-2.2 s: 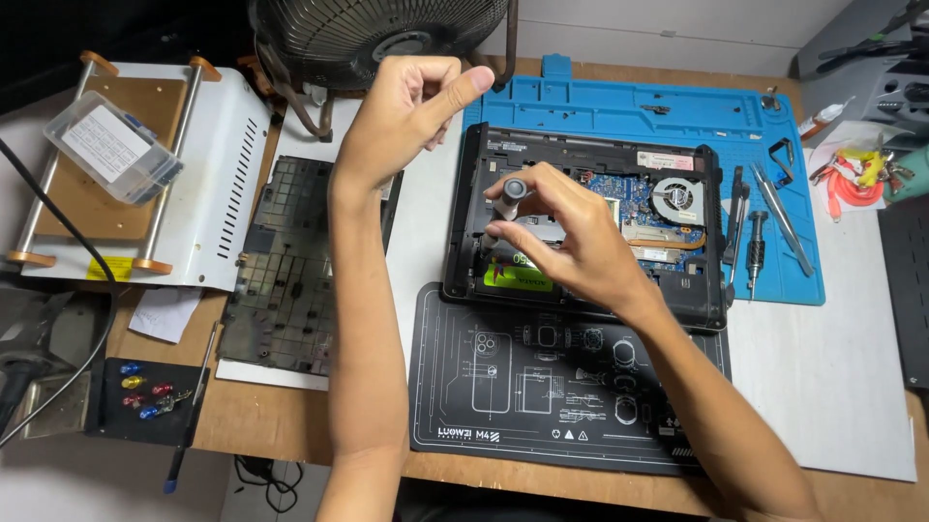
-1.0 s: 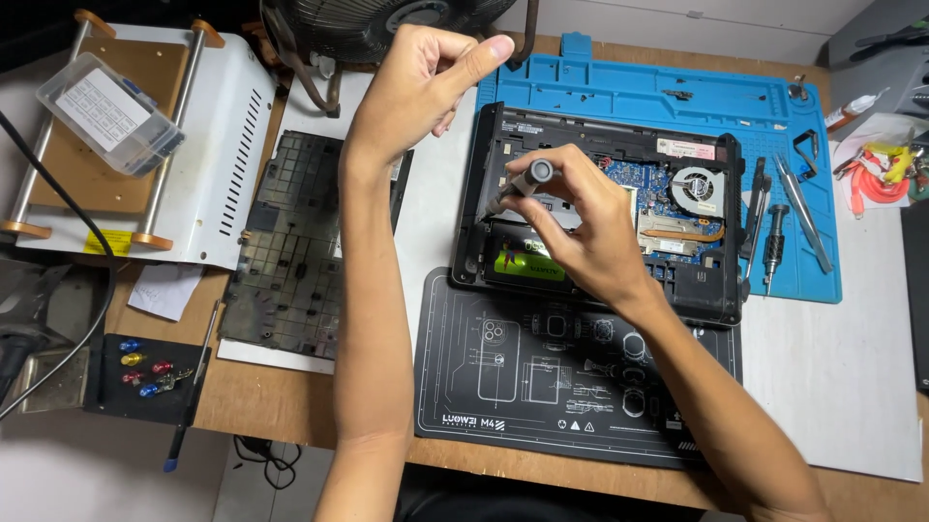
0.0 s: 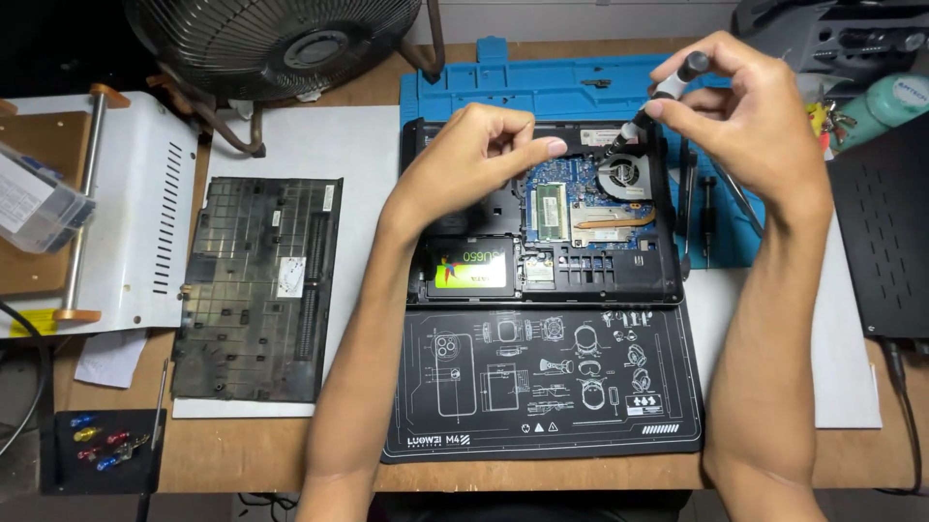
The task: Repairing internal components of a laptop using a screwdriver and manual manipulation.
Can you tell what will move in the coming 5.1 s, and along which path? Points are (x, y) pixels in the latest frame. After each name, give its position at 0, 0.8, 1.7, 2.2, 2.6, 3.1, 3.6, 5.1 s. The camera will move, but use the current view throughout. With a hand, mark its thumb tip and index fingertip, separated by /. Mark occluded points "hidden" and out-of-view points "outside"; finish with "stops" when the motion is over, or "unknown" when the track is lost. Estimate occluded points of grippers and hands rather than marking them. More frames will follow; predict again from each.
black and silver precision screwdriver: (660, 96) (646, 104) (648, 110) (645, 104) (646, 113) (647, 105) (639, 98) (651, 110)
left hand: (563, 145)/(497, 162) (549, 138)/(487, 160) (535, 128)/(474, 157) (525, 125)/(467, 154) stops
right hand: (650, 105)/(661, 81) (634, 114)/(654, 94) (625, 122)/(671, 106) (638, 112)/(645, 91) (617, 124)/(672, 111) (635, 113)/(648, 98) (643, 107)/(643, 80) (637, 102)/(651, 94)

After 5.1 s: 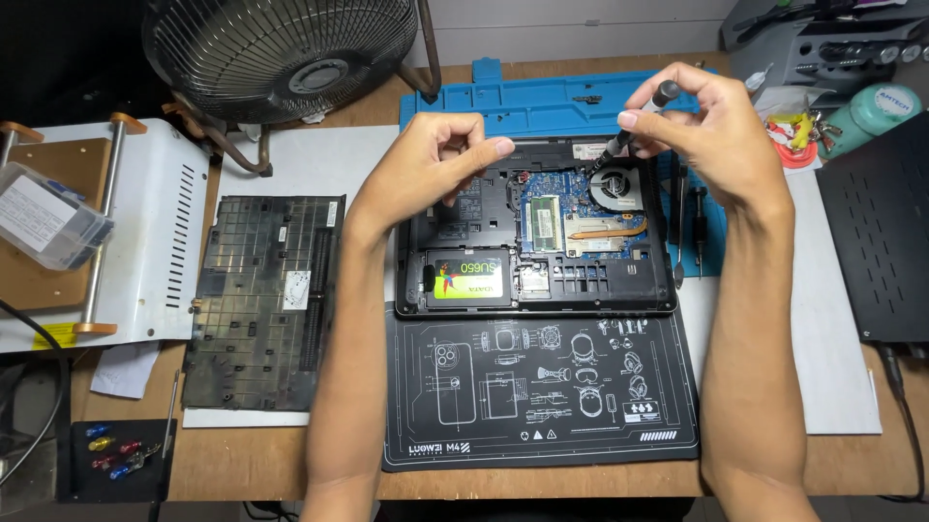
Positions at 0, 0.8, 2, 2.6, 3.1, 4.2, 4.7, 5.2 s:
black and silver precision screwdriver: (634, 126) (631, 125) (628, 120) (622, 123) (624, 122) (623, 119) (626, 119) (476, 192)
left hand: (510, 144)/(463, 173) (511, 145)/(464, 173) (521, 150)/(474, 177) (523, 154)/(477, 179) (523, 154)/(477, 179) (518, 152)/(474, 177) (495, 144)/(454, 170) (429, 131)/(401, 159)
right hand: (620, 119)/(634, 110) (617, 121)/(637, 104) (613, 120)/(624, 101) (612, 124)/(623, 83) (620, 122)/(630, 93) (621, 109)/(619, 92) (631, 100)/(633, 84) (482, 187)/(481, 156)

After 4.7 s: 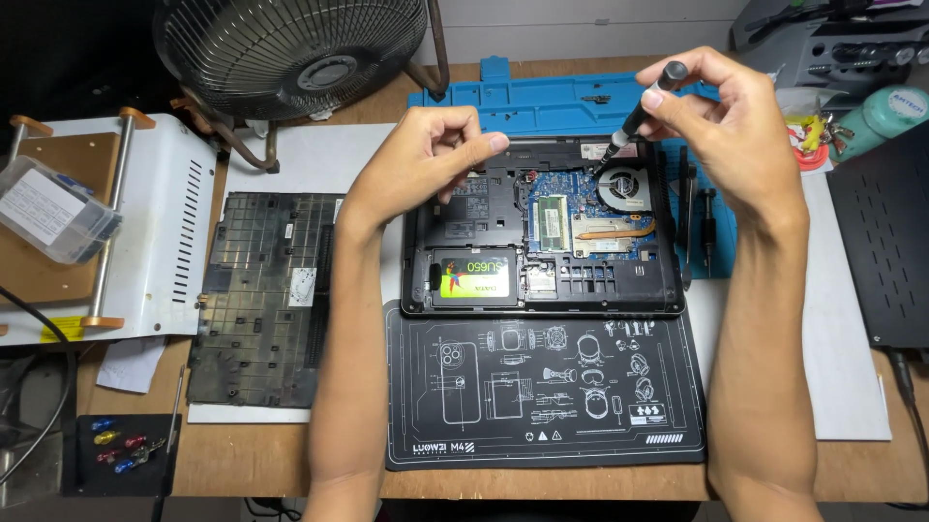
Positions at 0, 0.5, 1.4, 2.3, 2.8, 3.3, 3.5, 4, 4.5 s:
black and silver precision screwdriver: (637, 117) (485, 190) (401, 282) (396, 279) (399, 273) (396, 274) (394, 276) (396, 279) (388, 290)
left hand: (504, 141)/(463, 167) (437, 128)/(408, 156) (434, 132)/(407, 159) (431, 131)/(406, 159) (433, 132)/(406, 156) (432, 132)/(406, 158) (426, 138)/(417, 159) stops
right hand: (643, 99)/(644, 82) (492, 185)/(491, 153) (403, 291)/(393, 275) (395, 298)/(398, 273) (405, 285)/(404, 267) (406, 287)/(398, 259) (398, 290)/(392, 271) (399, 293)/(389, 275) (393, 307)/(377, 293)

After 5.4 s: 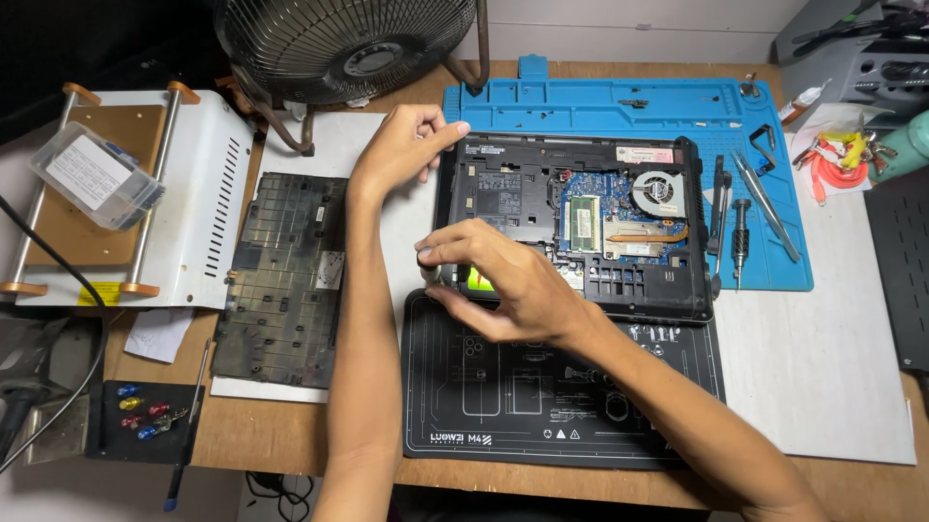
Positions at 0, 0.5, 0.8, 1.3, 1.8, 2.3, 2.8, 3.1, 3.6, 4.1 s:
black and silver precision screwdriver: (431, 271) (432, 273) (432, 268) (429, 275) (429, 276) (423, 276) (421, 285) (432, 263) (804, 70) (771, 78)
left hand: (463, 129)/(450, 149) (462, 129)/(452, 149) (464, 130)/(452, 151) (464, 131)/(452, 150) (466, 135)/(454, 153) (468, 135)/(457, 156) (469, 137)/(457, 156) (471, 135)/(458, 155) (483, 135)/(457, 157) (484, 137)/(455, 159)
right hand: (434, 288)/(422, 263) (431, 288)/(420, 265) (438, 285)/(421, 262) (429, 294)/(422, 262) (425, 293)/(413, 264) (428, 289)/(414, 267) (426, 303)/(418, 288) (435, 284)/(429, 241) (812, 56)/(907, 6) (771, 75)/(830, 35)

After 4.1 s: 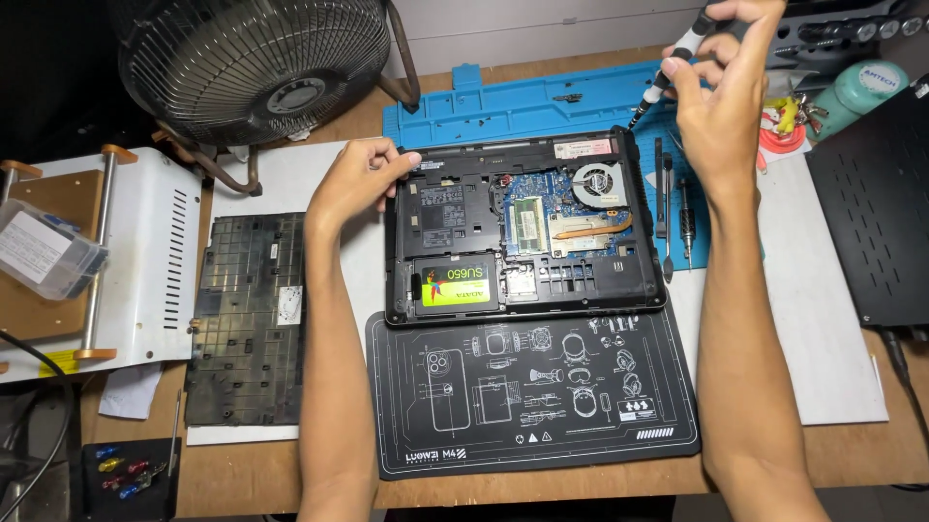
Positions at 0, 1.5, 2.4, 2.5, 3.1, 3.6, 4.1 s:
black and silver precision screwdriver: (674, 62) (509, 198) (496, 229) (493, 239) (506, 224) stops
left hand: (417, 155)/(391, 181) (449, 167)/(426, 187) (468, 192)/(459, 198) (467, 199)/(471, 202) (492, 255)/(510, 248) (511, 265)/(500, 247) (514, 262)/(493, 237)
right hand: (675, 58)/(716, 15) (509, 219)/(495, 194) (497, 247)/(480, 229) (492, 256)/(477, 241) (496, 260)/(518, 226) (496, 242)/(478, 216) (498, 245)/(485, 218)

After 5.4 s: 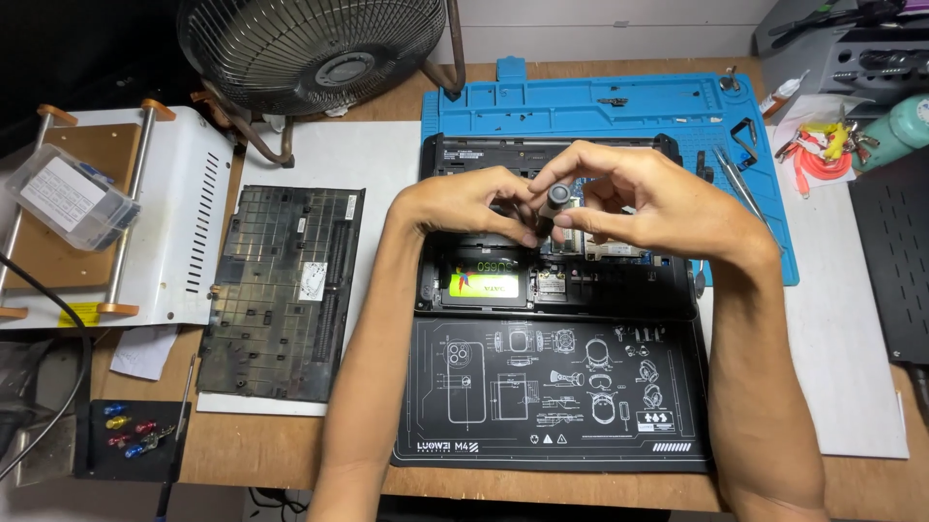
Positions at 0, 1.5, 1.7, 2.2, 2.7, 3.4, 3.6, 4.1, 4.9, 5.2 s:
black and silver precision screwdriver: (550, 210) (546, 210) (557, 198) (581, 171) (628, 152) (659, 131) stops
left hand: (538, 247)/(551, 242) (518, 260)/(561, 212) (513, 256)/(536, 231) (534, 243)/(531, 239) (539, 229)/(558, 199) (533, 206)/(544, 188) stops
right hand: (558, 225)/(530, 192) (548, 228)/(524, 202) (563, 211)/(542, 187) (592, 175)/(582, 152) (632, 151)/(631, 127) (660, 127)/(660, 110) (657, 127)/(659, 113) (643, 116)/(665, 117) (639, 121)/(656, 103) (655, 123)/(650, 92)

